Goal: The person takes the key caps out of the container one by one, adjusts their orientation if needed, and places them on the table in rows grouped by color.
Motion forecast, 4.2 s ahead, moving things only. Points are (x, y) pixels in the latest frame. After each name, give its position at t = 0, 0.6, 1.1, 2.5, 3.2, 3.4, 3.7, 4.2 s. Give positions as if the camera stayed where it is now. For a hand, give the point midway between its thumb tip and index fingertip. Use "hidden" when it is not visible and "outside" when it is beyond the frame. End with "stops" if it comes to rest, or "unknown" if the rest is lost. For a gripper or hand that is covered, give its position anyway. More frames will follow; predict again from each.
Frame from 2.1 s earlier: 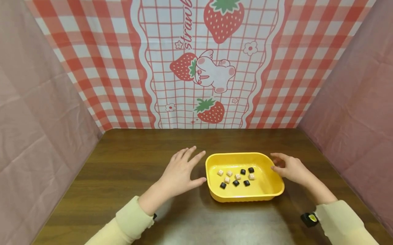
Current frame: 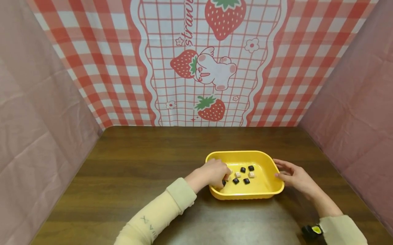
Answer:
black key cap: (224, 183) (226, 177) (217, 166) (191, 156) (190, 158) (190, 158) hidden hidden
left hand: (225, 183) (228, 178) (221, 168) (195, 158) (195, 160) (195, 160) (195, 156) (202, 149)

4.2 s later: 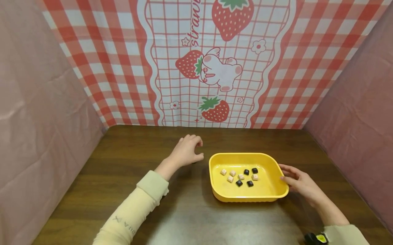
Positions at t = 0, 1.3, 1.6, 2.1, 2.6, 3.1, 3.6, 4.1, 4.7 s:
black key cap: (239, 183) (239, 183) (239, 183) (238, 183) (237, 179) (229, 170) (214, 159) (195, 151) (184, 153)
left hand: (206, 150) (243, 179) (243, 183) (241, 184) (240, 181) (233, 173) (218, 161) (199, 153) (188, 153)

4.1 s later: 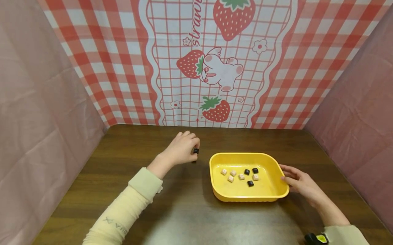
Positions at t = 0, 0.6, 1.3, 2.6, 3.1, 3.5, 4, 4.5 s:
black key cap: (196, 151) (184, 152) (183, 159) hidden hidden hidden (185, 160) (185, 160)
left hand: (200, 152) (188, 153) (187, 159) (193, 154) (203, 151) (215, 152) (234, 161) (248, 170)

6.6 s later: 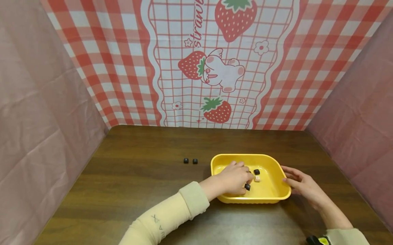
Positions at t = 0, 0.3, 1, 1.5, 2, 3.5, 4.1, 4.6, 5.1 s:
black key cap: (247, 186) (243, 180) (211, 165) (188, 156) (177, 158) hidden (178, 160) stops
left hand: (249, 187) (245, 181) (215, 166) (191, 156) (181, 159) (198, 155) (226, 156) (245, 161) (254, 170)

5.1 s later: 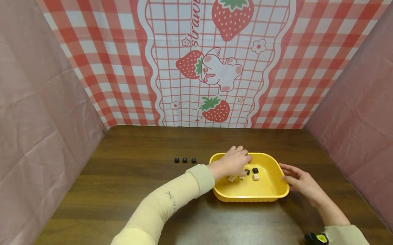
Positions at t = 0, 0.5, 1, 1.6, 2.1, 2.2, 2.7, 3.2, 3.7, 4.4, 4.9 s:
black key cap: (247, 172) (248, 173) (247, 175) (244, 173) (240, 169) (238, 168) (228, 162) (209, 156) (193, 152) (175, 151) (169, 155)
left hand: (252, 168) (251, 171) (250, 172) (247, 173) (244, 172) (242, 171) (231, 163) (212, 158) (196, 154) (179, 152) (174, 156)

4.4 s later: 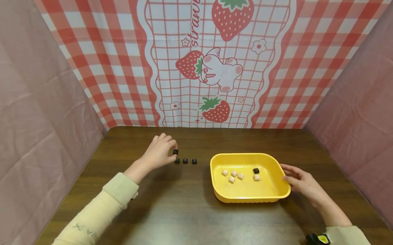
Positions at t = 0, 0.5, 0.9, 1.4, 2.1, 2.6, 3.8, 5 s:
black key cap: (176, 152) (170, 156) (169, 159) stops
left hand: (180, 153) (175, 157) (174, 159) (175, 159) (196, 145) (218, 140) (259, 156) (261, 169)

